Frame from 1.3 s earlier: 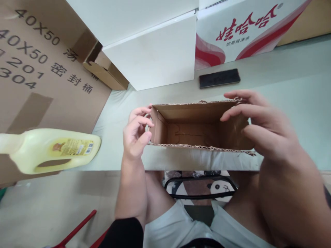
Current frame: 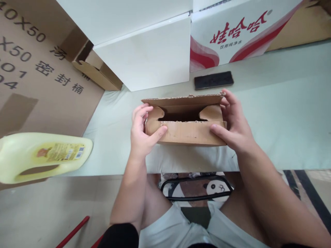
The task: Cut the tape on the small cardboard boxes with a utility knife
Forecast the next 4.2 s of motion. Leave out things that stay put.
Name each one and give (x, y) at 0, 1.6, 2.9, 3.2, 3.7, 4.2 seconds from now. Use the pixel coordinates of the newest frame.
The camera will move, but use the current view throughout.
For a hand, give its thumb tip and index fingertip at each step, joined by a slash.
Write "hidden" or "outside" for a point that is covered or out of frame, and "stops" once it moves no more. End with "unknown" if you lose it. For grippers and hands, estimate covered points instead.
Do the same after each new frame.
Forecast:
small brown cardboard box with torn flap: (185, 123) (189, 127) (177, 130) (184, 125) stops
silver utility knife: (228, 112) (228, 112) (228, 112) (228, 112) (228, 112) (221, 114)
left hand: (168, 128)/(152, 108) (173, 135)/(161, 117) (144, 114)/(154, 127) (157, 118)/(153, 127) (165, 128)/(167, 122) (162, 124)/(167, 121)
right hand: (211, 128)/(218, 92) (211, 143)/(215, 106) (216, 129)/(205, 100) (220, 114)/(206, 108) (216, 111)/(207, 111) (219, 125)/(219, 117)

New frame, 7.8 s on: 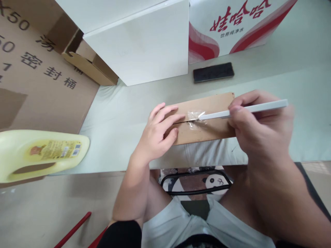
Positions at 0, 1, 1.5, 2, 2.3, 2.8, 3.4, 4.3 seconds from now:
silver utility knife: (241, 111) (248, 112) (241, 112) (255, 111) (248, 111) (244, 110) (259, 109) (270, 108)
right hand: (227, 109)/(226, 116) (236, 108)/(233, 114) (228, 110)/(228, 117) (245, 109)/(245, 112) (236, 109)/(234, 113) (233, 108)/(234, 113) (247, 107)/(274, 100) (264, 105)/(290, 101)

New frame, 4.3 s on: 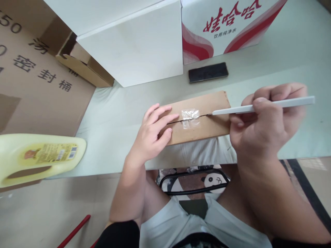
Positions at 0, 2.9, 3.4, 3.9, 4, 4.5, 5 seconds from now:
small brown cardboard box with torn flap: (193, 118) (184, 116) (184, 103) (181, 104) (182, 104) (184, 101) (173, 109)
left hand: (169, 127)/(177, 117) (147, 110)/(151, 116) (132, 112)/(130, 104) (171, 124)/(146, 96) (169, 123)/(146, 96) (130, 132)/(136, 106) (114, 114)/(134, 111)

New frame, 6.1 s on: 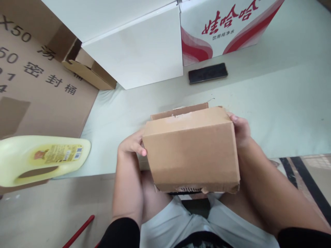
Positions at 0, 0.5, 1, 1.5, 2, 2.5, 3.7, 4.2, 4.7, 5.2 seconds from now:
small brown cardboard box with torn flap: (191, 149) (189, 145) (186, 139) (177, 126) (183, 117) (175, 103) hidden hidden (270, 23) (270, 23)

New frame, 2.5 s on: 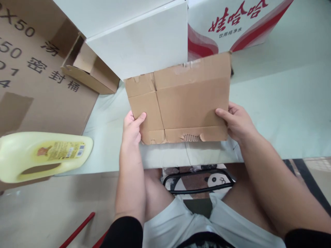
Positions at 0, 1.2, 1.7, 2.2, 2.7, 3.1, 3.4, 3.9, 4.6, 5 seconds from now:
small brown cardboard box with torn flap: (181, 101) hidden hidden (286, 18) stops
small brown cardboard box with taped flap: (92, 70) (92, 70) (92, 70) (92, 70) (92, 70) (92, 70) (92, 70) (98, 69) (128, 103) (182, 105)
left hand: (148, 113)/(142, 109) (135, 107)/(134, 111) (143, 109)/(141, 112) (145, 108)/(144, 112) (147, 112)/(147, 115) (124, 98)/(120, 97) (92, 90)/(75, 72) (86, 86)/(87, 81) (89, 137)/(88, 140) (126, 125)/(126, 124)

